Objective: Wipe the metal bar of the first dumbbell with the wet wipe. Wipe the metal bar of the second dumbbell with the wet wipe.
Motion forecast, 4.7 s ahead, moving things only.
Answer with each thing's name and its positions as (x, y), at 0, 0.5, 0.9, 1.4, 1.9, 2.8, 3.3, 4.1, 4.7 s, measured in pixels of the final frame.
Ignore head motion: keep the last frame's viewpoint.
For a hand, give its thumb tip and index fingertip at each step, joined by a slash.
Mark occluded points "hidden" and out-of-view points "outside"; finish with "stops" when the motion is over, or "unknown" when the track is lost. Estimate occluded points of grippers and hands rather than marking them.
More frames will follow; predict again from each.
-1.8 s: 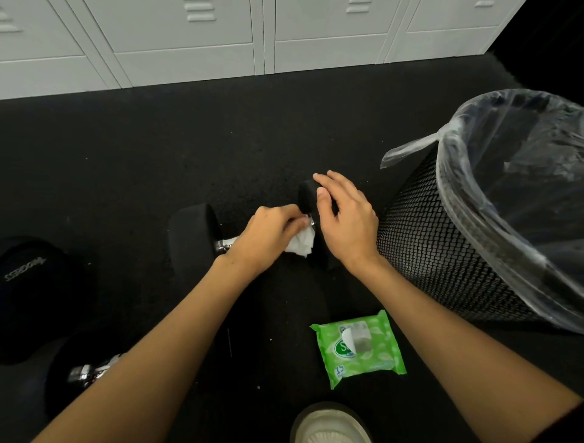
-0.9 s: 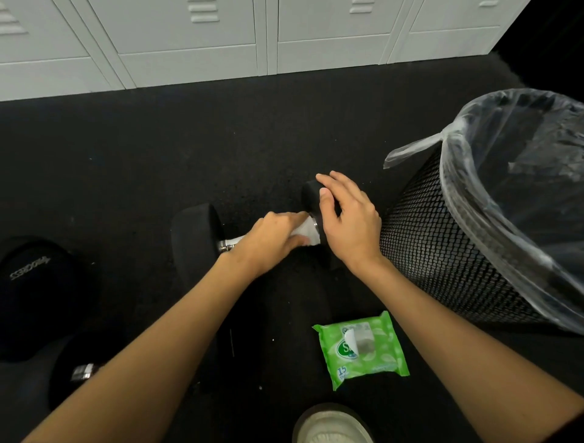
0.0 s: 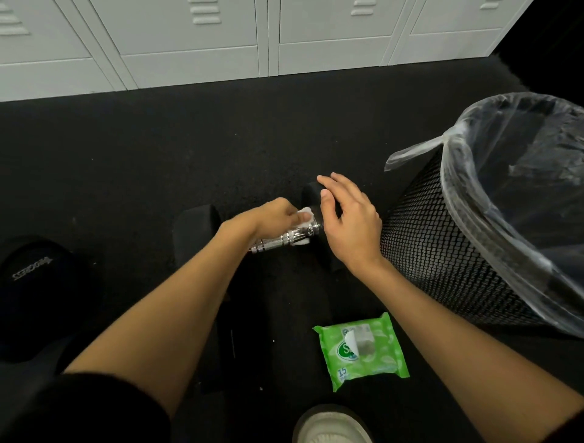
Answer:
white wet wipe: (304, 222) (311, 231) (302, 252) (242, 222) (60, 263) (132, 346) (138, 344) (141, 372) (163, 420)
left hand: (313, 214)/(302, 230) (307, 235)/(311, 209) (275, 260)/(306, 228) (238, 222)/(239, 203) (37, 270)/(47, 257) (36, 385)/(28, 349) (36, 379)/(37, 349) stops
right hand: (326, 192)/(322, 176) (325, 192)/(321, 176) (324, 193)/(321, 176) (254, 194)/(249, 182) (10, 228)/(55, 222) (131, 349)/(128, 350) (135, 346)/(133, 341) (134, 349)/(147, 360) (163, 412)/(173, 377)

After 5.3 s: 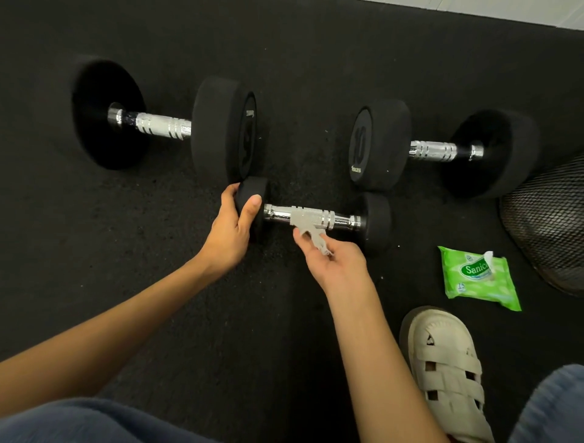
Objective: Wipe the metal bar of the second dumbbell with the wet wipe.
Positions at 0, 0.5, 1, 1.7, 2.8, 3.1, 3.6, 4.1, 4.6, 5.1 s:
white wet wipe: (311, 227) (331, 230) (297, 206) (281, 208) hidden hidden (291, 222) (285, 209) (282, 203) (273, 208)
left hand: (256, 193)/(241, 178) (255, 197)/(240, 179) (257, 199)/(242, 180) (256, 197)/(242, 179) (258, 206)/(240, 179) (258, 211)/(247, 178) (257, 212)/(251, 187) (257, 209)/(249, 186) (258, 212)/(253, 189) (258, 209)/(259, 189)
right hand: (303, 229)/(304, 232) (334, 230)/(333, 230) (302, 204)/(295, 206) (285, 201)/(269, 203) (286, 217)/(273, 195) (288, 200)/(274, 193) (294, 212)/(274, 191) (269, 214)/(268, 195) (268, 216)/(271, 208) (279, 201)/(276, 196)

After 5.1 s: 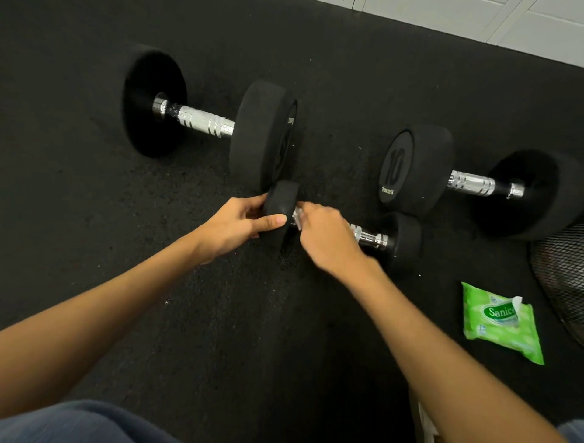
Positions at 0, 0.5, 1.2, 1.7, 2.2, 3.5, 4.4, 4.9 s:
white wet wipe: (298, 217) (308, 215) (298, 226) (314, 261) (310, 230) (298, 213) (298, 227) (298, 227)
right hand: (306, 212)/(302, 206) (312, 205)/(314, 220) (307, 252)/(304, 212) (330, 256)/(329, 242) (306, 241)/(301, 233) (305, 213)/(307, 210) (308, 209)/(302, 221) (308, 248)/(301, 214)

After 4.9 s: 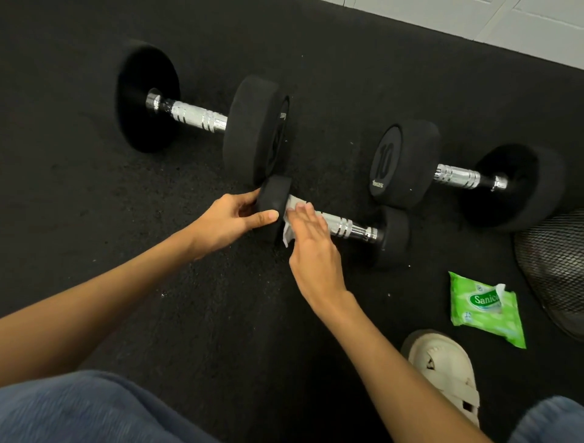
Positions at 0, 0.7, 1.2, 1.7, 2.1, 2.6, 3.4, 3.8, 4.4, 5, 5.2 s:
white wet wipe: (291, 219) (343, 223) (350, 205) (361, 214) (366, 217) (362, 219) (368, 221) (365, 218) (372, 218) (362, 216) (338, 228)
left hand: (277, 214)/(277, 193) (335, 174)/(312, 211) (355, 176)/(357, 189) (366, 212)/(358, 213) (373, 215)/(366, 217) (358, 214)/(360, 220) (365, 216)/(371, 218) (364, 208)/(365, 211) (369, 211)/(370, 216) (367, 217)/(373, 214) (353, 256)/(368, 232)
right hand: (302, 239)/(294, 207) (367, 215)/(357, 195) (411, 207)/(406, 189) (387, 216)/(390, 206) (391, 215)/(394, 207) stops

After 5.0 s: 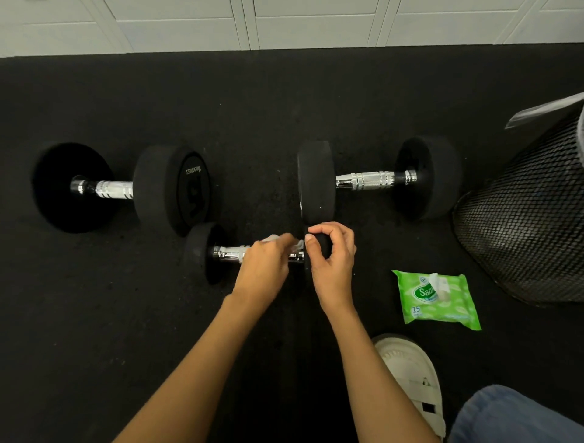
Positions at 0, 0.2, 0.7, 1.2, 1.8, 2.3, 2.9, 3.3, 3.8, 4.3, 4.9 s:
white wet wipe: (285, 242) (268, 258) (290, 280) (290, 278) (291, 279) (290, 284) (266, 254) (278, 256) (292, 257) (294, 258) (298, 246)
left hand: (288, 243)/(296, 238) (288, 281)/(296, 255) (278, 270)/(292, 262) (299, 271)/(298, 256) (299, 279)/(297, 258) (295, 289)/(298, 268) (297, 269)/(295, 233) (297, 244)/(294, 247) (296, 242)/(294, 247) (297, 258)/(298, 242) (300, 238)/(288, 253)

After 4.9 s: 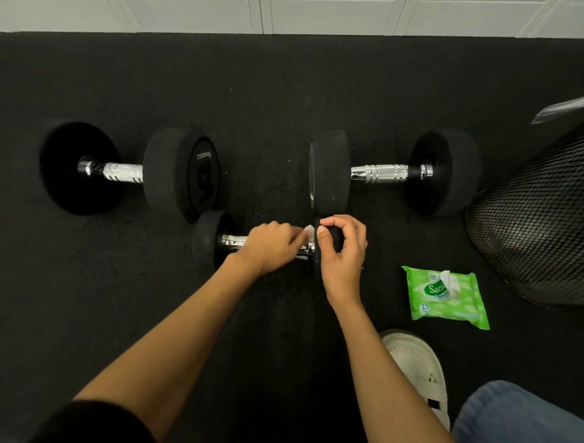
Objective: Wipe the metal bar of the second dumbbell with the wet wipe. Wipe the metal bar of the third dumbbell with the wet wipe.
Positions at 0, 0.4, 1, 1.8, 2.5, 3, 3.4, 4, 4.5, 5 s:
white wet wipe: (308, 237) (306, 238) (254, 243) (100, 138) (102, 151) (98, 155) (107, 159) (88, 158) (91, 159) (94, 168)
left hand: (310, 229)/(297, 244) (285, 258)/(306, 235) (242, 229)/(271, 223) (9, 113)/outside (33, 141)/(5, 140) (34, 144)/(1, 141) stops
right hand: (318, 229)/(319, 223) (319, 228)/(320, 221) (303, 198)/(294, 188) (92, 131)/(106, 116) (98, 152)/(103, 157) (97, 155)/(102, 165) (102, 151)/(98, 167) (98, 156)/(96, 168) (86, 164)/(94, 174) (90, 170)/(92, 182)

